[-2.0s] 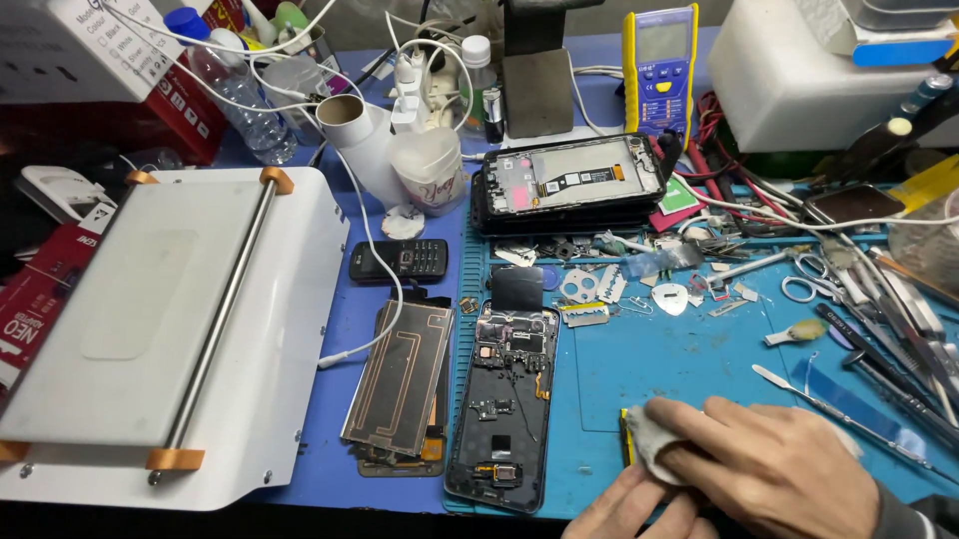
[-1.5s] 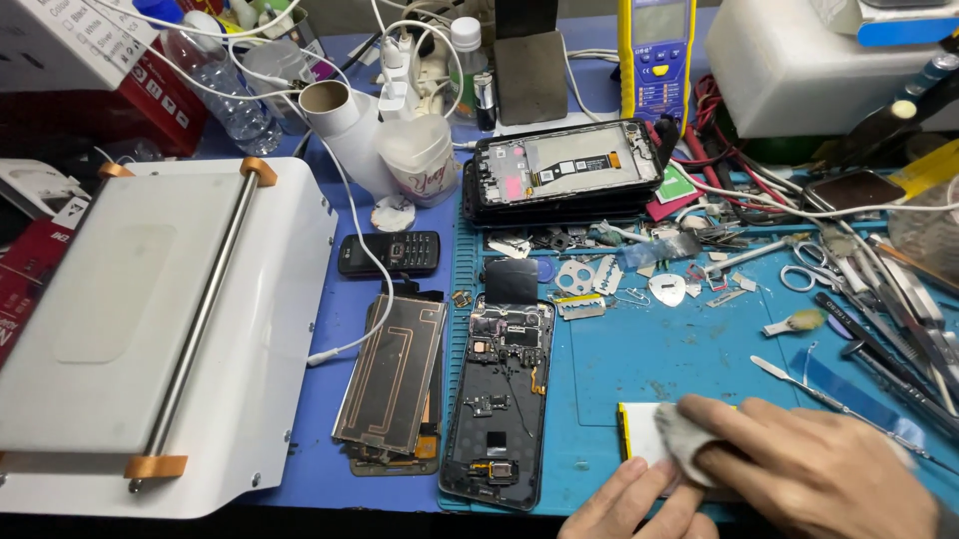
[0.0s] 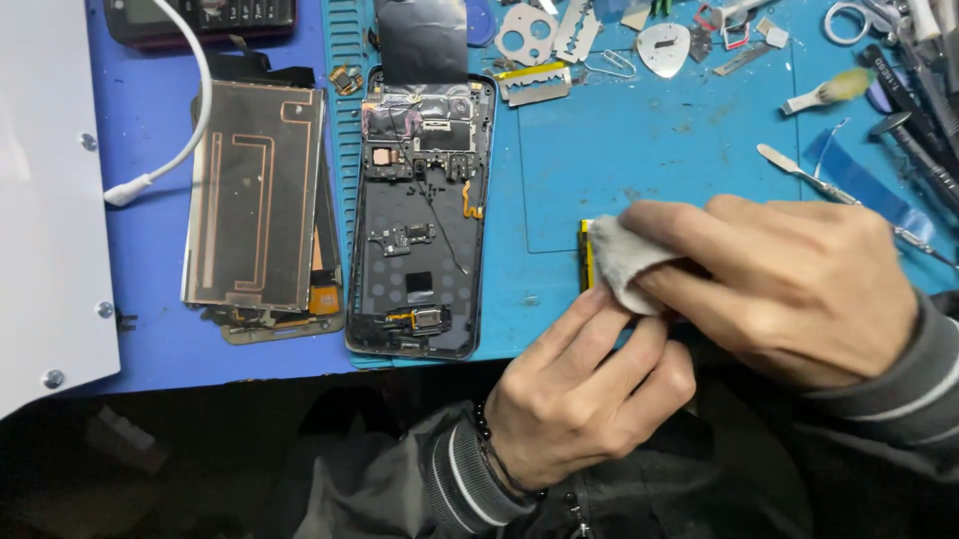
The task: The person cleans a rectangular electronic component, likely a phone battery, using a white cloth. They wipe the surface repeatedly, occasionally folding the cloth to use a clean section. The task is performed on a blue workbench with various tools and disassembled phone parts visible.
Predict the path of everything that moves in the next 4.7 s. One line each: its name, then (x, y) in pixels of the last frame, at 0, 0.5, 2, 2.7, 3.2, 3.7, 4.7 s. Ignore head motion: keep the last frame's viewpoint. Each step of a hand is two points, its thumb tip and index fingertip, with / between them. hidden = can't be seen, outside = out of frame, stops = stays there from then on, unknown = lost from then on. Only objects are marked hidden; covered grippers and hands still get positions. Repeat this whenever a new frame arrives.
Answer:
white cloth: (629, 262) (680, 268) (635, 263) (708, 260) (633, 252) (689, 273) (751, 273)
right hand: (686, 287)/(666, 261) (738, 296)/(695, 265) (695, 282)/(677, 268) (747, 308)/(708, 267) (696, 274)/(669, 253) (758, 292)/(710, 275) (779, 317)/(754, 285)

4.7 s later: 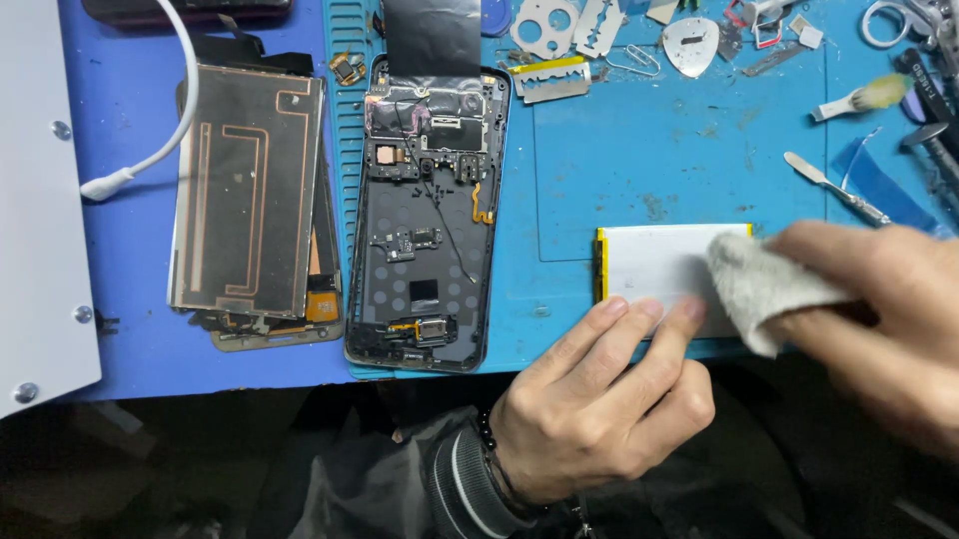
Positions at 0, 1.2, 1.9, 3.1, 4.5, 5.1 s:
white cloth: (760, 281) (695, 273) (758, 265) (677, 298) (785, 285) (679, 287)
right hand: (786, 328)/(763, 295) (734, 294)/(709, 270) (792, 328)/(747, 280) (743, 332)/(705, 297) (834, 336)/(775, 298) (720, 316)/(707, 296)

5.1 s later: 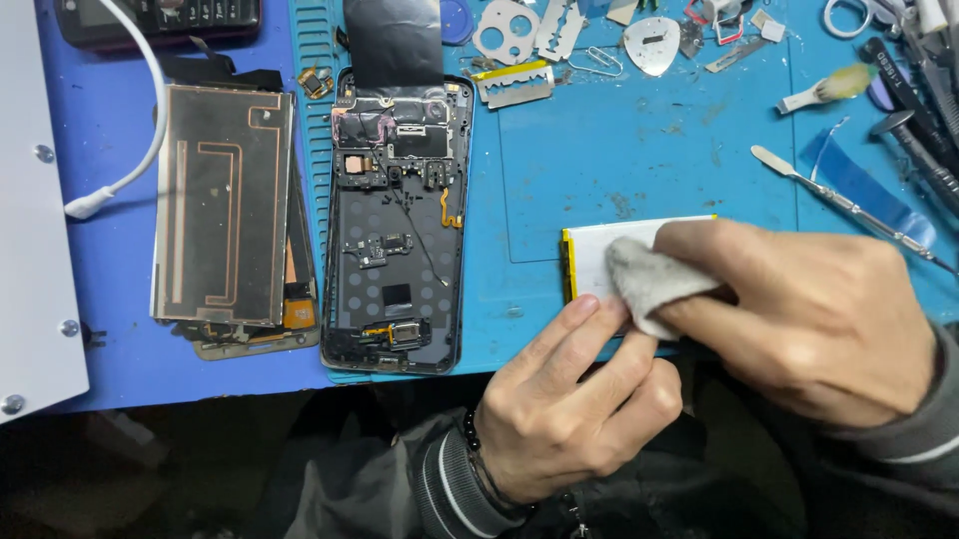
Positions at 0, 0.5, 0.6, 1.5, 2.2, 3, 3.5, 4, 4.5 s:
white cloth: (653, 281) (679, 296) (754, 270) (747, 265) (690, 268) (703, 261) (613, 279) (668, 278) (728, 264)
right hand: (694, 309)/(681, 290) (755, 331)/(697, 291) (806, 322)/(741, 287) (796, 314)/(738, 278) (754, 308)/(708, 281) (766, 312)/(692, 275) (684, 307)/(654, 284) (720, 305)/(684, 285) (763, 322)/(713, 290)

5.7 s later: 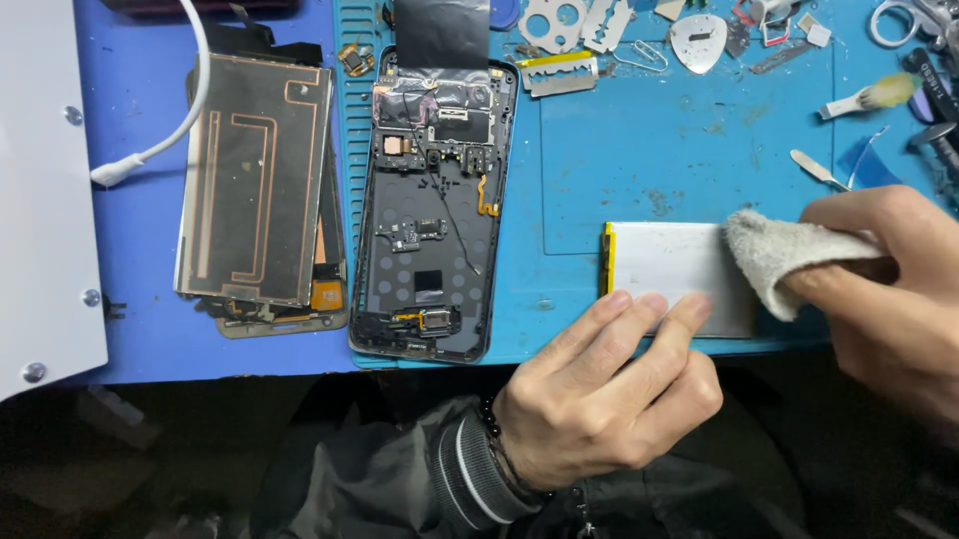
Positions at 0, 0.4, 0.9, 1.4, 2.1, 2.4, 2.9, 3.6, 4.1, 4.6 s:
white cloth: (782, 255) (652, 261) (686, 264) (763, 269) (654, 262) (709, 269) (654, 238) (651, 252) (713, 291) (758, 276)
right hand: (811, 296)/(779, 272) (709, 295)/(675, 264) (766, 302)/(708, 268) (790, 318)/(765, 281) (709, 289)/(681, 266) (739, 303)/(706, 270) (703, 280)/(674, 251) (701, 296)/(672, 266) (761, 335)/(708, 287) (793, 324)/(765, 278)

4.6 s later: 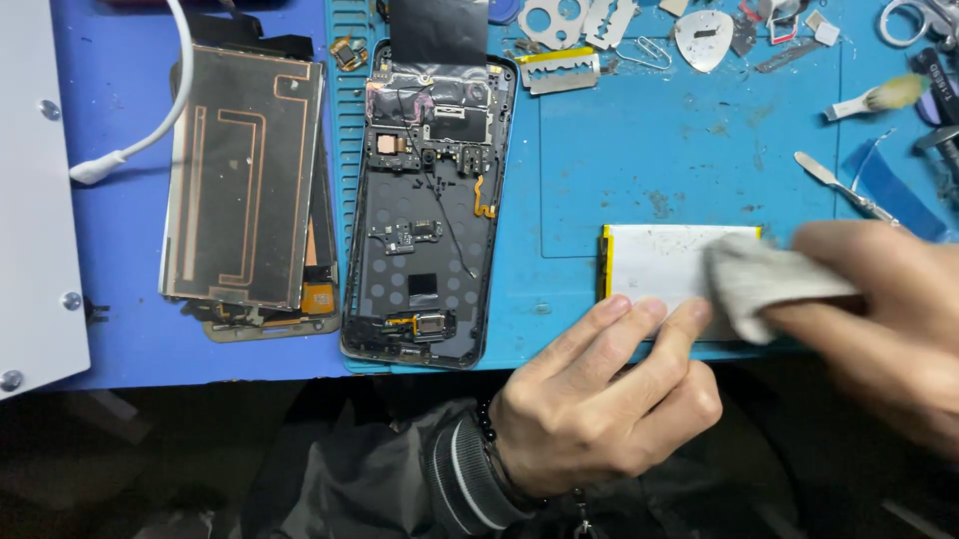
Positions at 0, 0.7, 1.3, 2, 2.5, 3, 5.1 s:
white cloth: (760, 280) (664, 262) (779, 284) (786, 278) outside outside (738, 462)
left hand: (697, 357)/(690, 366) (704, 373)/(708, 375) (711, 369)/(714, 375) (719, 374)/(715, 382) (758, 402)/(766, 356) (824, 474)/(863, 450) (749, 495)/(723, 492)
right hand: (794, 329)/(767, 282) (725, 293)/(716, 269) (830, 326)/(764, 273) (815, 326)/(787, 300) outside/(938, 338) outside unknown

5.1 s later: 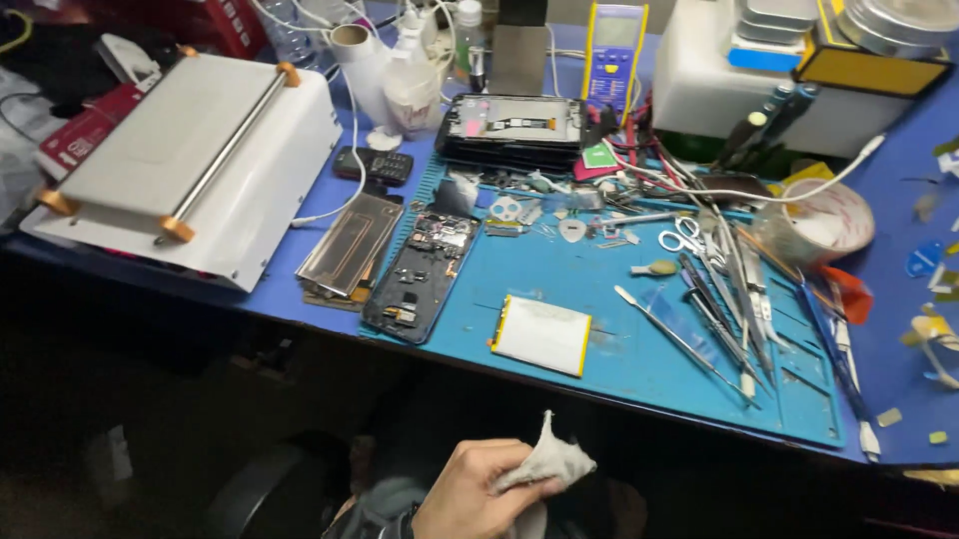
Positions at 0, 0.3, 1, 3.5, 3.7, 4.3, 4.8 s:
white cloth: (548, 461) (494, 459) (274, 462) (526, 497) (508, 487) (507, 453) (509, 418)
left hand: (551, 487)/(537, 486) (495, 458)/(488, 472) (251, 423)/(246, 474) (512, 476)/(516, 492) (510, 468)/(514, 472) (486, 448)/(490, 423) (502, 391)/(493, 364)

